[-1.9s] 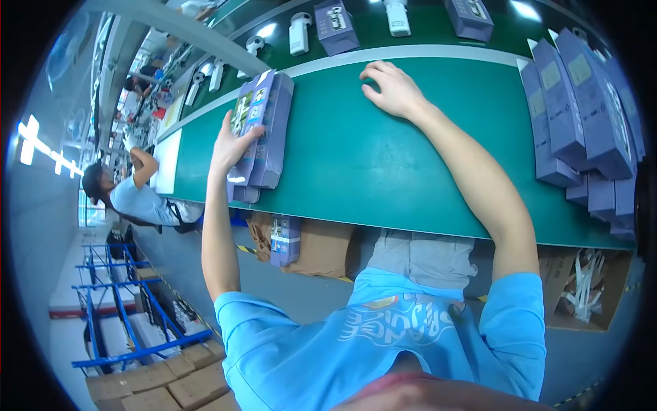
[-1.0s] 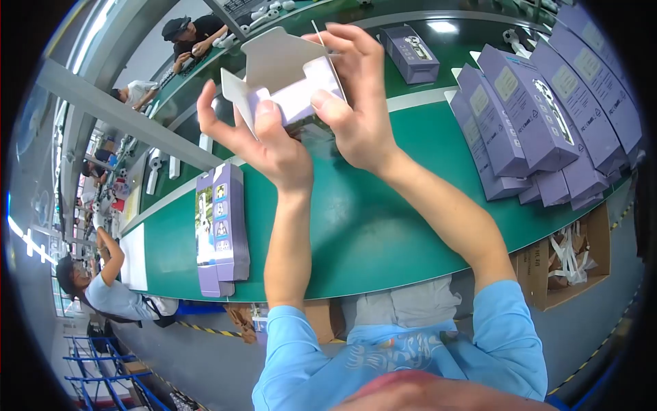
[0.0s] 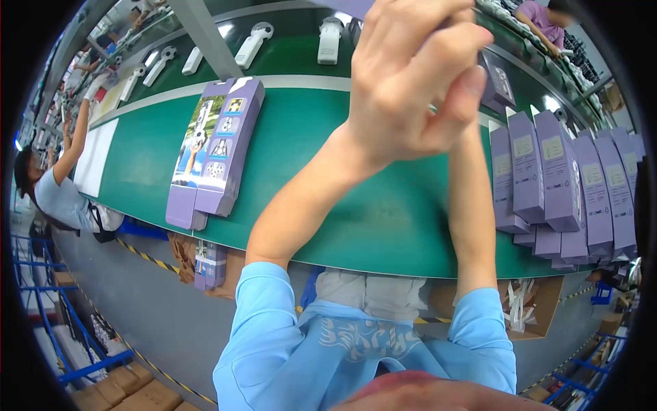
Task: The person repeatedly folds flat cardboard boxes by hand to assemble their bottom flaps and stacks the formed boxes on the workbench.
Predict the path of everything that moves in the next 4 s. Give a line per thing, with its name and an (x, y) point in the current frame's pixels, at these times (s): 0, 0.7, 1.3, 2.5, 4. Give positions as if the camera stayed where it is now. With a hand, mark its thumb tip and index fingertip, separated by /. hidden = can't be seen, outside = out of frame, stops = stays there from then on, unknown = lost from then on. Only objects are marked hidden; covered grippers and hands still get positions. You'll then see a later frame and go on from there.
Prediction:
purple fan box: (354, 6) (323, 41) (306, 62) (358, 48) hidden
purple fan box: (210, 149) (210, 149) (221, 141) (170, 75) (401, 65)
left hand: (447, 40)/(457, 7) (373, 6)/(374, 7) (266, 128)/(232, 97) (181, 125)/(177, 126) (418, 78)/(426, 35)
right hand: (399, 75)/(416, 25) (299, 187)/(269, 178) (345, 111)/(343, 106) (343, 88)/(343, 65) (467, 14)/outside

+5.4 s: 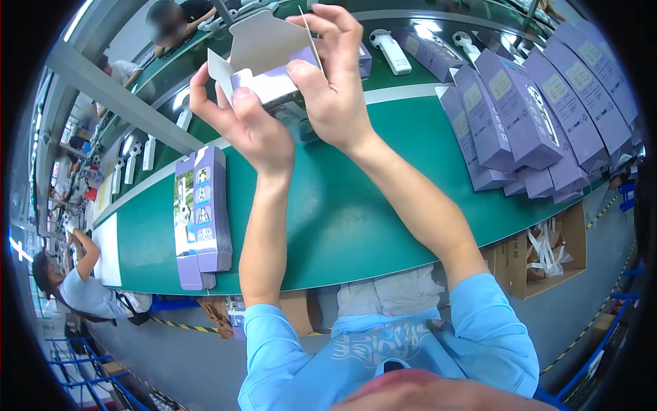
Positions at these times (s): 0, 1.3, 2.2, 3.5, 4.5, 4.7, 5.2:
purple fan box: (272, 72) (272, 78) (442, 72) stops
purple fan box: (521, 108) (521, 108) (492, 106) (543, 111) (346, 100) (322, 100) (298, 93)
purple fan box: (483, 118) (483, 118) (467, 130) (497, 131) (503, 138) stops
left hand: (229, 85)/(207, 61) (224, 90)/(211, 46) (455, 140)/(455, 120) (501, 169)/(491, 138) (293, 74)/(260, 40) (281, 61)/(253, 36) (223, 82)/(235, 69)
right hand: (277, 68)/(301, 17) (269, 110)/(265, 48) (480, 102)/(489, 64) (553, 150)/(560, 124) (316, 100)/(330, 29) (316, 80)/(325, 20) (322, 92)/(312, 58)

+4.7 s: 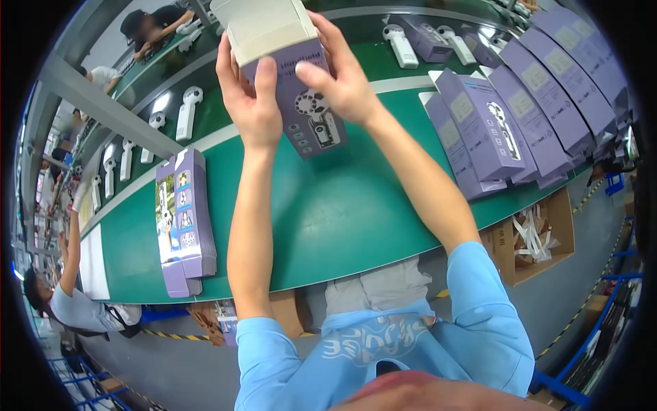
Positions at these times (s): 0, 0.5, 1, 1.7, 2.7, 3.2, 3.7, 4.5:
purple fan box: (293, 87) (274, 85) (494, 92) (273, 65) (311, 66) stops
purple fan box: (181, 221) (181, 221) (181, 221) (181, 221) (186, 211) (176, 197) (292, 48) (295, 75)
left hand: (255, 56)/(229, 34) (199, 82)/(212, 68) (462, 41)/outside (243, 68)/(224, 64) (195, 212)/(163, 201) (185, 207)/(145, 191) (289, 102)/(251, 76) (218, 74)/(235, 28)
right hand: (291, 74)/(300, 15) (298, 87)/(288, 54) (334, 150)/(331, 139) (335, 148)/(333, 144) (333, 150)/(331, 148) (335, 151)/(332, 149) (303, 80)/(327, 28) (311, 108)/(311, 50)

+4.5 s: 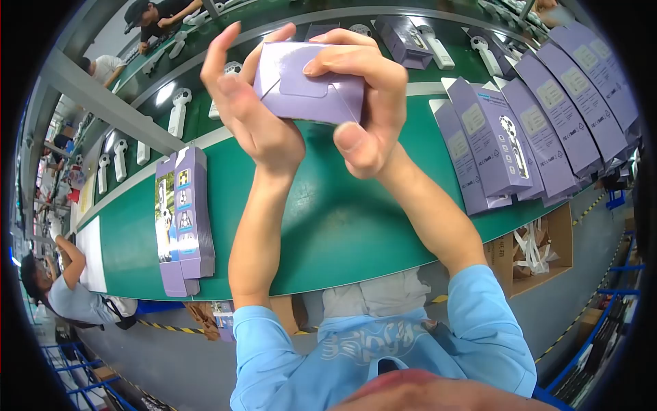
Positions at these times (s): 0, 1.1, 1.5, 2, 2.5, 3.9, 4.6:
purple fan box: (308, 82) (495, 67) stops
purple fan box: (180, 219) (180, 205) (222, 77) (407, 80) (416, 97) (379, 187) (269, 154)
left hand: (225, 80)/(245, 26) (190, 195)/(156, 183) (235, 109)/(185, 88) (253, 55)/(234, 30) (236, 74)/(226, 42) (206, 91)/(229, 34) (191, 75)/(227, 25)
right hand: (327, 125)/(330, 60) (293, 126)/(293, 108) (260, 127)/(267, 56) (328, 49)/outside (304, 74)/(340, 10) (299, 119)/(299, 78) (281, 120)/(276, 66)

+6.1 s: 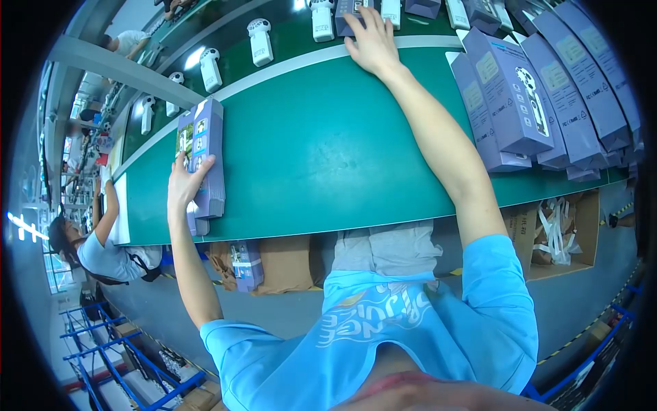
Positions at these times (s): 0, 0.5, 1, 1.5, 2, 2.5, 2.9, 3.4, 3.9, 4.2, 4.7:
purple fan box: (353, 15) outside stops
purple fan box: (197, 154) (167, 132) (274, 5) (260, 25) (258, 28) (242, 69) (259, 91) (261, 67) (391, 11) (396, 13) outside
purple fan box: hidden hidden (183, 164) (183, 164) (183, 164) (183, 164) (190, 160) (195, 156) (200, 152) (190, 142) (273, 5)
left hand: (210, 159)/(182, 152) (182, 145)/(148, 137) (278, 43)/(227, 18) (213, 42)/outside (202, 50)/(206, 4) (188, 66)/(203, 11) (235, 5)/outside (199, 32)/outside (209, 150)/(182, 146) (203, 146)/(176, 140) (285, 40)/(228, 17)
right hand: (349, 37)/(347, 12) (331, 44)/(328, 20) (276, 24)/outside (283, 53)/outside (276, 61)/outside (285, 71)/(237, 17) (301, 76)/(253, 10) (282, 89)/(253, 17) (392, 25)/outside (398, 24)/(402, 8) (269, 25)/outside

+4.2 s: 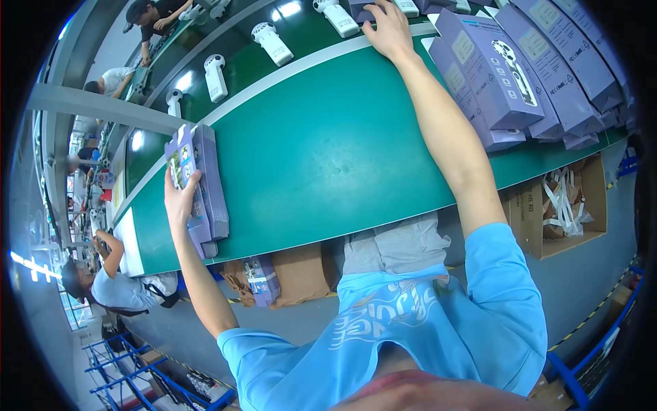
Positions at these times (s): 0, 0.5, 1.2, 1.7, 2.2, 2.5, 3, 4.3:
purple fan box: (363, 9) outside outside outside hidden hidden hidden hidden
purple fan box: (185, 170) (212, 36) (189, 80) (187, 81) hidden hidden hidden outside
purple fan box: hidden (182, 190) (182, 190) (182, 190) (182, 190) (182, 190) (182, 190) (191, 175)
left hand: (198, 172)/(172, 169) (251, 60)/(191, 50) (168, 68)/(177, 29) (139, 119)/(150, 45) (210, 202)/(244, 149) (282, 221)/(286, 181) (336, 256)/(333, 201) (203, 176)/(172, 169)
right hand: (367, 20)/(368, 3) (227, 51)/outside (244, 56)/(234, 14) (246, 49)/outside outside (362, 40)/(361, 21) (361, 29)/(363, 16) (361, 49)/(358, 34)

